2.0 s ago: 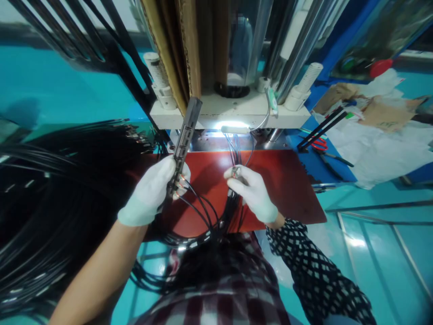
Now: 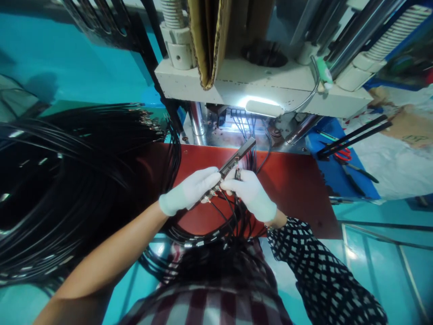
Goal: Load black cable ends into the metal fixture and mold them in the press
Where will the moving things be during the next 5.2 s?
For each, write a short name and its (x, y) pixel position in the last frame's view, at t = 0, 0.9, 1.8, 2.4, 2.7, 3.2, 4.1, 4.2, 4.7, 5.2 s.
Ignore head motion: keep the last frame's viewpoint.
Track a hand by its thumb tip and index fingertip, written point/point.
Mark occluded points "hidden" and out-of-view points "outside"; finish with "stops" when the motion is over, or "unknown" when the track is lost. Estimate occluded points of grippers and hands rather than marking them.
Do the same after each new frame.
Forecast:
long slotted metal fixture bar: (226, 169) (217, 167) (220, 168) (219, 173) (221, 174) (222, 177) (209, 163) (214, 167) (216, 171) (220, 177)
left hand: (222, 176)/(218, 188) (214, 172)/(215, 184) (217, 175)/(219, 182) (215, 178)/(215, 190) (217, 180)/(213, 193) (220, 184)/(215, 192) (200, 174)/(207, 178) (206, 175)/(207, 184) (210, 178)/(207, 190) (220, 190)/(212, 195)
right hand: (222, 184)/(231, 191) (235, 173)/(229, 172) (236, 186)/(236, 180) (244, 174)/(236, 180) (233, 178)/(233, 188) (233, 178)/(233, 188) (260, 172)/(251, 174) (249, 174)/(246, 181) (234, 169)/(235, 180) (239, 176)/(238, 182)

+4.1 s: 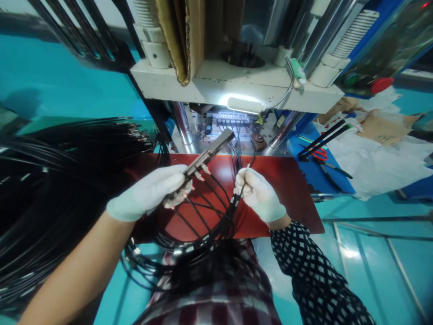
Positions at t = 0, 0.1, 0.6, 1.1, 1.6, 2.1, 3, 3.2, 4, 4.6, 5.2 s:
long slotted metal fixture bar: (194, 168) (198, 172) (202, 175) (206, 181) (182, 163) (149, 137) (212, 178) (212, 180) (212, 183) stops
bunch of black cables with metal ends: (213, 212) (214, 214) (214, 213) (216, 215) (195, 234) (157, 272) (223, 214) (222, 216) (219, 224) (218, 226) (214, 226)
left hand: (184, 178)/(193, 182) (190, 179)/(194, 188) (195, 182)/(194, 194) (206, 193)/(199, 199) unknown
right hand: (241, 173)/(234, 177) (231, 176)/(230, 183) (217, 172)/(219, 182) (223, 178)/(223, 184) unknown

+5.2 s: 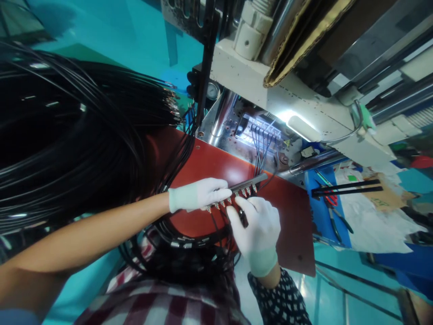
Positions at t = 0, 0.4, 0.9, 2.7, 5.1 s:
long slotted metal fixture bar: (233, 190) (233, 189) (231, 190) (267, 209) (246, 189)
long slotted metal fixture bar: (262, 131) (262, 131) (262, 131) (262, 131) (245, 155)
bunch of black cables with metal ends: (223, 235) (221, 241) (212, 242) (276, 256) (258, 230)
bunch of black cables with metal ends: (259, 167) (259, 167) (259, 167) hidden (209, 168)
right hand: (231, 204)/(236, 199) (227, 205)/(227, 212) (212, 215)/(213, 219) (301, 230)/(293, 222) (252, 165)/(258, 170)

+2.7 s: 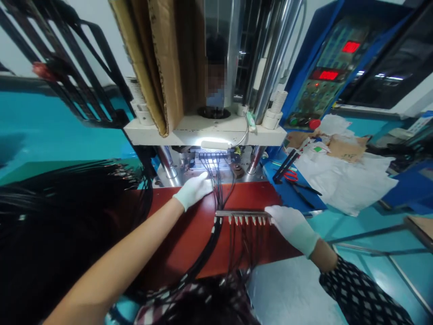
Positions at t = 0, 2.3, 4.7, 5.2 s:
long slotted metal fixture bar: (244, 214) (218, 206) stops
long slotted metal fixture bar: (211, 155) (205, 178) (218, 189) (215, 192)
bunch of black cables with metal ends: (245, 251) (224, 237) stops
small plastic molding scrap: hidden hidden (234, 154) (324, 242)
right hand: (273, 216)/(266, 213) (212, 184)/(220, 184) (233, 157)/(230, 162) (327, 240)/(324, 239)

